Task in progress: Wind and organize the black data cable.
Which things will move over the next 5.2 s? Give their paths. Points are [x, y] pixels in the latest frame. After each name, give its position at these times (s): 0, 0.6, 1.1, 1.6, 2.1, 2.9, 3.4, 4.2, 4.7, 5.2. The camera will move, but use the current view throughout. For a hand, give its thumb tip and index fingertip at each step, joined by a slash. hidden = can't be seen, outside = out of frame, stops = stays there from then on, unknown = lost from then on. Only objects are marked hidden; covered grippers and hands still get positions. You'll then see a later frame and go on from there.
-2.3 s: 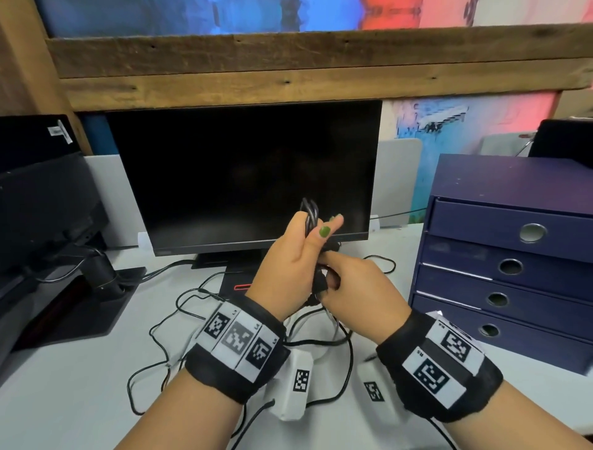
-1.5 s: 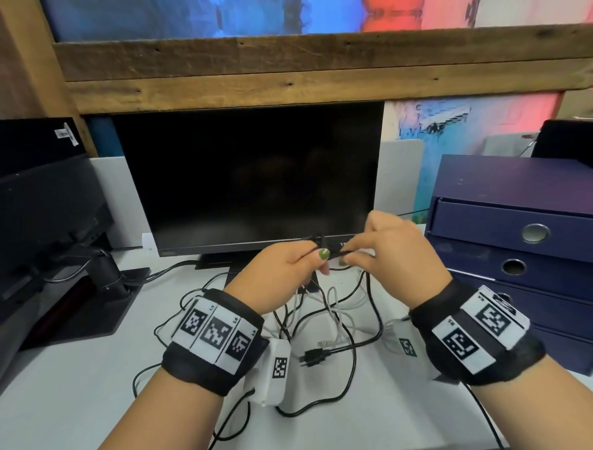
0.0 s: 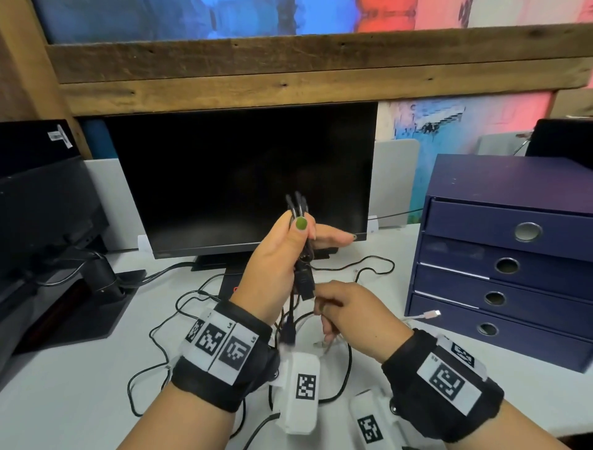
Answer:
black HDMI cable: [302, 255] [300, 234] [334, 250] [295, 258] [295, 265] [328, 263] [329, 264] [333, 267] [333, 265] [327, 269]
left hand: [303, 216]/[321, 238] [286, 216]/[296, 243] [324, 236]/[331, 265] [294, 219]/[313, 241] [303, 242]/[298, 264] [321, 247]/[327, 272] [316, 235]/[337, 247] [300, 247]/[306, 231] [309, 234]/[320, 235] [307, 237]/[306, 241]
right hand: [324, 304]/[294, 291] [338, 262]/[353, 238] [341, 222]/[322, 223] [305, 305]/[289, 280] [326, 294]/[319, 287] [344, 246]/[317, 237] [347, 244]/[335, 218] [356, 243]/[343, 232] [351, 241]/[340, 225] [343, 248]/[331, 233]

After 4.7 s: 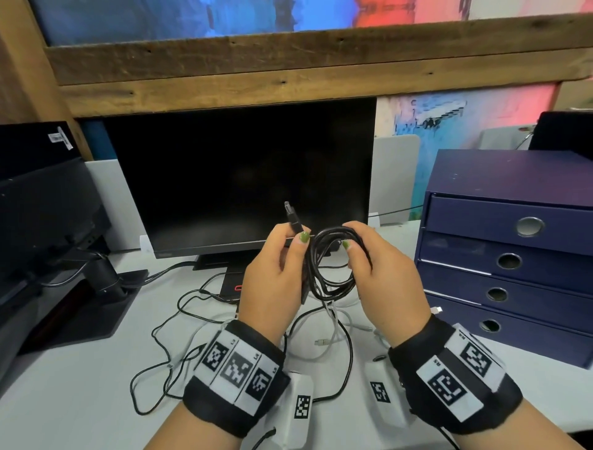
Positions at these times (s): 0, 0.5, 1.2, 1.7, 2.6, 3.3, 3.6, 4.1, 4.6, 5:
black HDMI cable: [332, 263] [326, 267] [331, 263] [323, 262] [323, 264] [324, 266] [323, 273] [324, 271] [317, 268] [317, 270]
left hand: [307, 232]/[318, 233] [305, 235]/[305, 239] [325, 225]/[335, 253] [322, 247]/[334, 240] [313, 243]/[320, 255] [317, 238]/[314, 269] [320, 248]/[325, 273] [331, 264]/[338, 266] [309, 230]/[307, 218] [302, 228]/[314, 224]
right hand: [350, 239]/[338, 222] [342, 245]/[330, 230] [340, 228]/[326, 213] [335, 228]/[318, 220] [337, 233]/[325, 227] [334, 246]/[329, 233] [336, 246]/[318, 231] [336, 233]/[319, 248] [330, 234]/[313, 242] [332, 231]/[317, 248]

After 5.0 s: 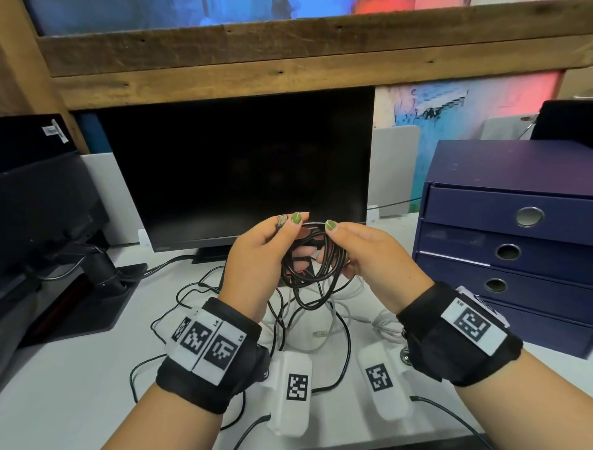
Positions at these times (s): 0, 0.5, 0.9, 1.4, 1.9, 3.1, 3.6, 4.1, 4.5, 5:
black HDMI cable: [313, 262] [305, 257] [313, 259] [316, 253] [307, 257] [320, 257] [324, 258] [329, 259] [319, 260] [311, 261]
left hand: [298, 219]/[310, 215] [267, 208]/[287, 227] [254, 187]/[272, 208] [300, 230]/[302, 220] [264, 214]/[269, 221] [310, 238]/[322, 242] [321, 247]/[314, 228] [305, 240]/[311, 224] [302, 233]/[304, 213] [259, 219]/[275, 205]
right hand: [328, 222]/[313, 240] [324, 232]/[301, 236] [334, 229]/[328, 272] [335, 221]/[324, 258] [326, 231]/[304, 235] [329, 227]/[314, 231] [334, 231]/[312, 226] [335, 229]/[318, 223] [331, 237]/[310, 215] [326, 256]/[319, 225]

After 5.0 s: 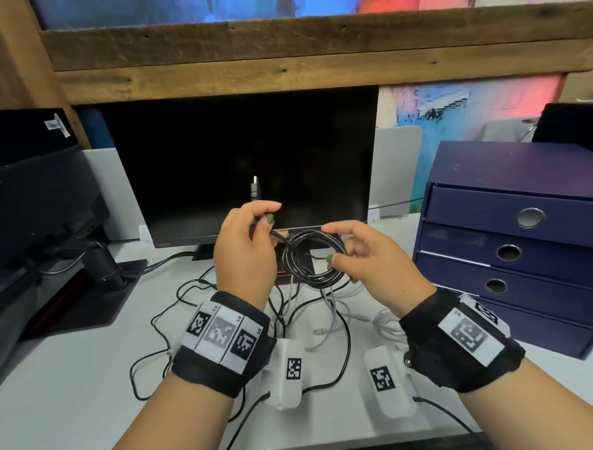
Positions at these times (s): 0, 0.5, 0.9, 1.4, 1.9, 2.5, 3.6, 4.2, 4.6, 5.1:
black HDMI cable: [313, 258] [319, 256] [327, 251] [327, 250] [326, 236] [331, 243] [320, 252] [317, 252] [310, 259] [315, 262]
left hand: [262, 216]/[279, 202] [271, 214]/[281, 193] [305, 234]/[289, 179] [294, 229]/[282, 189] [290, 214]/[266, 186] [297, 227]/[321, 222] [319, 226]/[320, 251] [304, 224]/[316, 247] [303, 236]/[309, 254] [301, 241]/[313, 249]
right hand: [328, 253]/[322, 222] [329, 259]/[326, 236] [334, 233]/[324, 228] [349, 231]/[328, 221] [346, 216]/[326, 207] [344, 218]/[323, 214] [332, 229]/[313, 216] [329, 230]/[309, 222] [326, 239]/[306, 228] [330, 230]/[306, 226]

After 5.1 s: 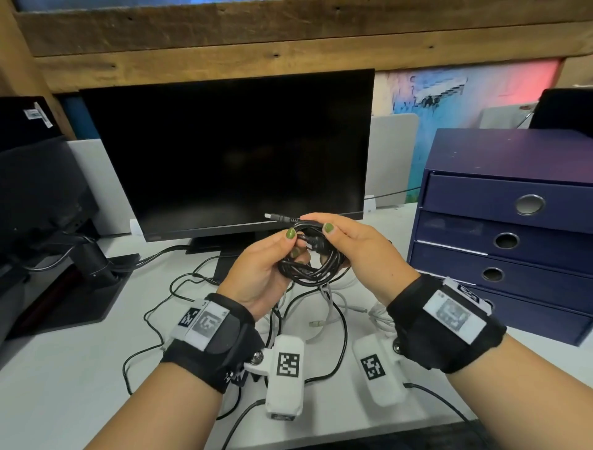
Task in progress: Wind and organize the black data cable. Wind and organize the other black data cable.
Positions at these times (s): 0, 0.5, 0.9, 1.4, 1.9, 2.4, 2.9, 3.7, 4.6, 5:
black HDMI cable: [310, 253] [319, 254] [315, 259] [334, 262] [343, 273] [376, 313] [392, 352] [367, 356] stops
black data cable: [345, 328] [345, 328] [345, 328] [345, 328] [345, 328] [345, 328] [345, 328] [335, 331] [318, 271] [287, 286]
left hand: [295, 232]/[308, 240] [312, 245]/[313, 239] [307, 233]/[289, 205] [317, 237]/[333, 212] [329, 247]/[345, 228] [343, 277]/[353, 243] [339, 371]/[350, 375] [314, 364]/[329, 362] [284, 300]/[288, 284] [270, 366]/[263, 358]
right hand: [325, 221]/[300, 216] [335, 221]/[310, 216] [334, 234]/[310, 221] [350, 232]/[332, 216] [358, 245]/[343, 224] [389, 288]/[375, 272] [408, 336]/[405, 331] [397, 330]/[407, 320] [377, 237]/[366, 252] [352, 269]/[364, 299]

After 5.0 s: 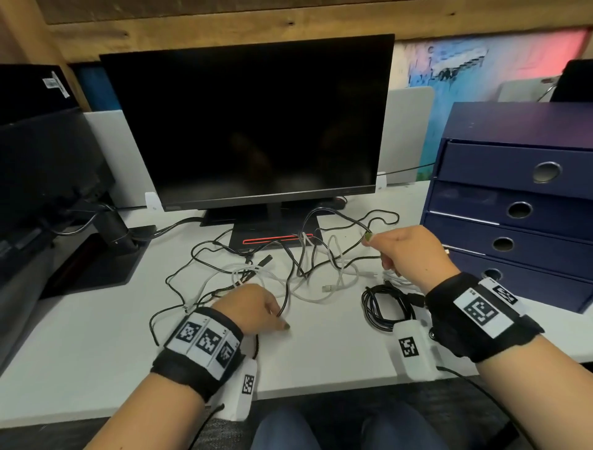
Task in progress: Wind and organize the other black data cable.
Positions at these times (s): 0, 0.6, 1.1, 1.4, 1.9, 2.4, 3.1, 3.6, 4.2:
black data cable: [306, 246] [307, 249] [281, 256] [283, 277] [318, 266] [305, 308] [293, 307] [293, 307] [300, 313]
white USB cable: [310, 271] [310, 271] [310, 271] [310, 271] [310, 271] [310, 271] [271, 236] [291, 251] [287, 261]
left hand: [287, 323]/[279, 317] [292, 231]/[291, 249] [228, 181]/[245, 187] [252, 192]/[277, 202] [303, 267]/[314, 240] [208, 292]/[222, 286] [258, 231]/[276, 192] [237, 259]/[253, 271] [213, 311]/[208, 299]
right hand: [367, 234]/[377, 262] [338, 253]/[339, 275] [317, 298]/[311, 297] [310, 281]/[299, 250] [346, 217]/[330, 191] [331, 257]/[335, 230] [303, 266]/[301, 229] [325, 238]/[314, 254] [297, 274]/[294, 257]

